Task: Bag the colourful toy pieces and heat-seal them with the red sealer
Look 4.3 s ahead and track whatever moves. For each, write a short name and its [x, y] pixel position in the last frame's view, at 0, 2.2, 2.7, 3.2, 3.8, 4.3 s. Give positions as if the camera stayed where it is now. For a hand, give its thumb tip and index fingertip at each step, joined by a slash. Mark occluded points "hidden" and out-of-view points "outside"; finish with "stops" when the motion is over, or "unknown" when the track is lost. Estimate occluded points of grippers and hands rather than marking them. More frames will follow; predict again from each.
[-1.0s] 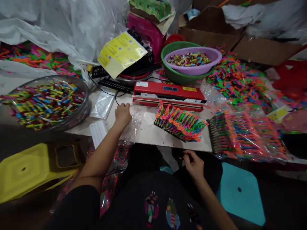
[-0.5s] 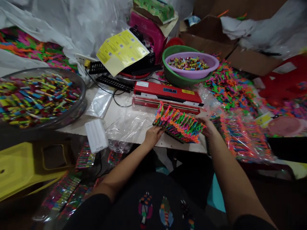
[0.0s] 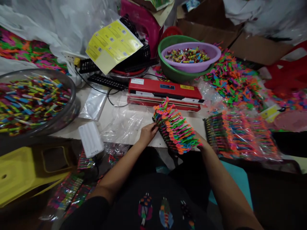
stack of carded colourful plastic toys: [176, 128] [162, 143] [170, 141] [171, 144] [168, 142] [168, 142]
right hand: [183, 136]/[181, 134] [178, 133]/[176, 131] [177, 135]/[176, 130] [177, 137]/[175, 132] [177, 133]/[175, 130] [176, 134]/[174, 131]

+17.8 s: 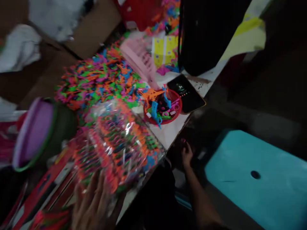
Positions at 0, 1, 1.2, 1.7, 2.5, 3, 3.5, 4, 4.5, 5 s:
bundle of colourful toy packs in clear bags: [129, 137] [129, 137] [127, 134] [130, 134] [129, 134] [129, 134] [131, 132] [128, 133] [127, 131] [130, 129]
right hand: [185, 147]/[184, 142] [153, 164]/[160, 132] [146, 160]/[152, 136] [146, 155]/[155, 140] [144, 153]/[152, 139] [145, 156]/[152, 138] [144, 154]/[155, 134] [137, 165]/[143, 136] [139, 146]/[144, 137] [143, 146]/[153, 139]

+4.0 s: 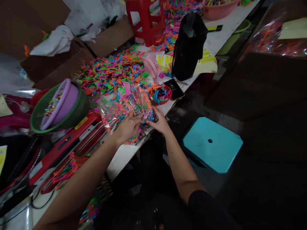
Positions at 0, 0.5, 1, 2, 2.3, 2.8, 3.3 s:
left hand: [138, 123]/[143, 124] [143, 120]/[143, 117] [143, 117]/[142, 121] [145, 118]/[145, 119] [127, 97]/[127, 91] [118, 90]/[116, 90] [123, 96]/[122, 95]
right hand: [146, 121]/[151, 106] [148, 112]/[151, 107] [151, 110]/[156, 108] [151, 111]/[156, 109] [148, 103]/[150, 101] [158, 109]/[157, 111] [147, 110]/[151, 111]

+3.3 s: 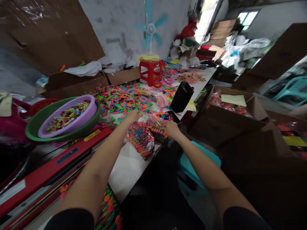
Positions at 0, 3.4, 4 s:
left hand: [143, 117]/[140, 116] [224, 185]/[189, 154] [20, 210]/[38, 192]
right hand: [162, 129]/[163, 130] outside/[286, 220] [132, 131]/[139, 129]

